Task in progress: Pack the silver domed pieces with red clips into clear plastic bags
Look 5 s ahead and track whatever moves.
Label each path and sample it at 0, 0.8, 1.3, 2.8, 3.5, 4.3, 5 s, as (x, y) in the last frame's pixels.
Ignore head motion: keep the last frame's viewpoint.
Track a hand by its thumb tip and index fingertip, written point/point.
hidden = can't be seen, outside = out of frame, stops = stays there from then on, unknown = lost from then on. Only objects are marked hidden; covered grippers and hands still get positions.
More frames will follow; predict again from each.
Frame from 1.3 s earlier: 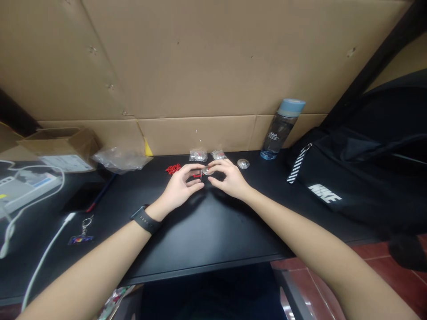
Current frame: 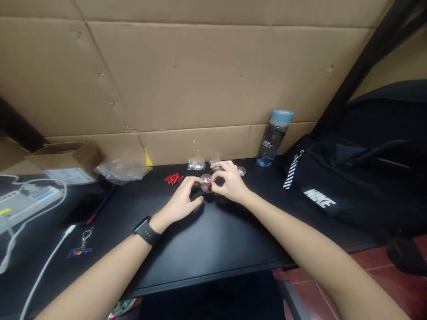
small clear plastic bag: hidden hidden hidden hidden hidden (190, 172) (197, 204)
small clear plastic bag: hidden hidden hidden hidden hidden (173, 163) (195, 183)
pile of clear plastic bags: (123, 171) (123, 171) (123, 171) (115, 170) (115, 171) (101, 174) (101, 174)
left hand: (202, 198)/(204, 184) (202, 202)/(207, 196) (195, 195)/(198, 193) (156, 177)/(148, 174) (157, 173)/(147, 172) (187, 186)/(193, 181) (179, 181)/(186, 181)
right hand: (212, 183)/(213, 184) (225, 172)/(223, 171) (222, 178)/(219, 175) (221, 182)/(214, 171) (220, 183)/(213, 168) (220, 184)/(213, 169) (207, 203)/(200, 201)

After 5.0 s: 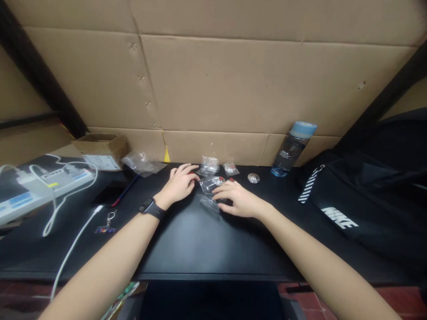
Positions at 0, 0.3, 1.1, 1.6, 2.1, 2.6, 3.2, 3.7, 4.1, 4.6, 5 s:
small clear plastic bag: (210, 204) (209, 204) (207, 199) stops
small clear plastic bag: (209, 184) (208, 183) (185, 162) (140, 148) (157, 159) (171, 169) (158, 164) (155, 168) (156, 161) (174, 168) (176, 168)
pile of clear plastic bags: (143, 164) (143, 164) (143, 164) (143, 164) (138, 163) (135, 163) (134, 162) (135, 160) (135, 163) (135, 163) (130, 163)
left hand: (194, 180)/(200, 181) (195, 184)/(205, 181) (178, 163)/(182, 166) (143, 159)/(144, 161) unknown
right hand: (220, 205)/(213, 201) (218, 212)/(211, 212) (219, 213)/(214, 212) (220, 212)/(212, 210) stops

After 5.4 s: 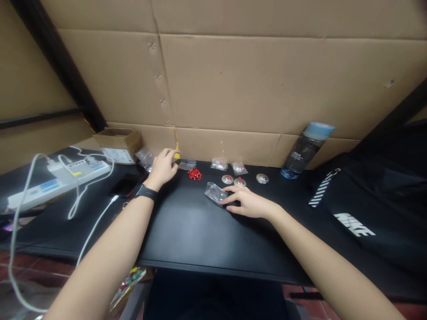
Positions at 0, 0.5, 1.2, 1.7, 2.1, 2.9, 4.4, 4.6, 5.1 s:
silver domed piece with red clip: (227, 180) (227, 180) (227, 180) (226, 179) (217, 176) (220, 183) (215, 180) (213, 178) (223, 175)
silver domed piece with red clip: (240, 182) (240, 182) (240, 182) hidden hidden hidden (239, 184) (239, 180) (227, 176)
small clear plastic bag: (216, 193) (213, 205) (212, 206) (208, 205) stops
left hand: (176, 163)/(181, 154) (214, 184)/(214, 199) (212, 200)/(221, 211) (215, 183)/(219, 182) (219, 178)/(217, 168) (219, 181)/(214, 170) (212, 177)/(213, 179) (213, 175)/(212, 177) (223, 174)/(220, 174)
right hand: (228, 209)/(220, 205) (231, 207)/(221, 206) (244, 180)/(239, 168) (233, 185)/(225, 179) (235, 190)/(216, 177) (233, 194)/(216, 180) (242, 181)/(241, 184) (243, 178)/(242, 180) (231, 178)/(228, 177)

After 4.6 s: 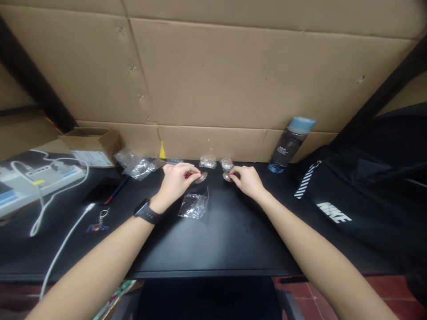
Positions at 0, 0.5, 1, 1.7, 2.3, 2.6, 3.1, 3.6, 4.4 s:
silver domed piece with red clip: (199, 177) (209, 174) (207, 175) (206, 177) (207, 178) (207, 178) (208, 181) (210, 188) (219, 204)
silver domed piece with red clip: (228, 177) (213, 174) (211, 176) (209, 177) (209, 178) (210, 178) (210, 181) (213, 188) (222, 202)
small clear plastic bag: (193, 204) (193, 204) (193, 204) (193, 204) (193, 204) (193, 204) (193, 204) (194, 207) (205, 205)
left hand: (200, 173)/(199, 176) (209, 172)/(207, 173) (210, 174)/(208, 173) (209, 174)/(207, 173) (210, 175)/(208, 174) (211, 176)/(210, 174) (211, 176)/(210, 175) (201, 206)/(206, 195) (209, 207)/(209, 196)
right hand: (231, 175)/(230, 177) (218, 176)/(215, 175) (215, 180)/(211, 174) (211, 186)/(208, 176) (210, 187)/(209, 179) (211, 188)/(209, 174) (213, 188)/(207, 176) (217, 195)/(207, 184) (224, 212)/(217, 205)

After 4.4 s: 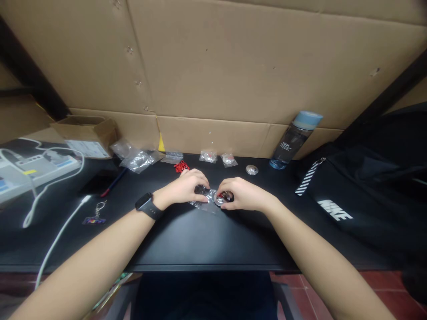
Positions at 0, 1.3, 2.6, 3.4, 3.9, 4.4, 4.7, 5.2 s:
silver domed piece with red clip: (219, 199) (212, 198) (201, 195) (199, 193) (196, 193) (203, 185) (208, 184) (209, 182)
silver domed piece with red clip: (222, 197) (214, 196) (203, 194) (201, 191) (199, 192) (205, 185) (209, 184) (211, 182)
small clear plastic bag: (205, 199) (201, 199) (196, 193) (198, 194) (197, 194) (205, 187) (213, 188) (210, 183)
left hand: (209, 202)/(209, 190) (207, 201)/(208, 191) (198, 207)/(204, 190) (197, 204)/(203, 190) (196, 203)/(203, 188) (197, 196)/(206, 175) (201, 185)/(205, 183) (204, 187)/(206, 182)
right hand: (224, 207)/(217, 200) (213, 206)/(209, 196) (208, 199)/(205, 196) (205, 195)/(202, 187) (204, 196)/(201, 193) (212, 183)/(216, 184) (226, 187)/(219, 183) (219, 183)/(217, 185)

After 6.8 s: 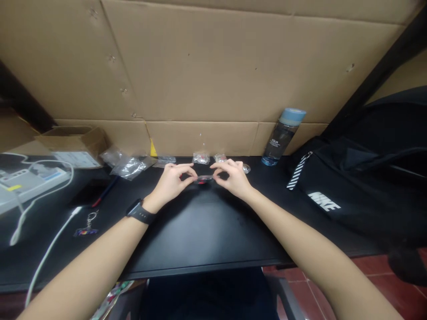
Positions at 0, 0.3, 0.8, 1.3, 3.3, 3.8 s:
small clear plastic bag: (205, 179) (205, 187) (205, 184) (204, 184) (183, 159) (186, 158)
left hand: (197, 178)/(196, 180) (200, 189)/(203, 188) (198, 187)/(195, 175) (192, 186)/(205, 183) unknown
right hand: (215, 176)/(211, 168) (214, 187)/(208, 182) (215, 186)/(212, 174) (213, 187)/(208, 183) (192, 162)/(187, 161) (210, 168)/(206, 166)

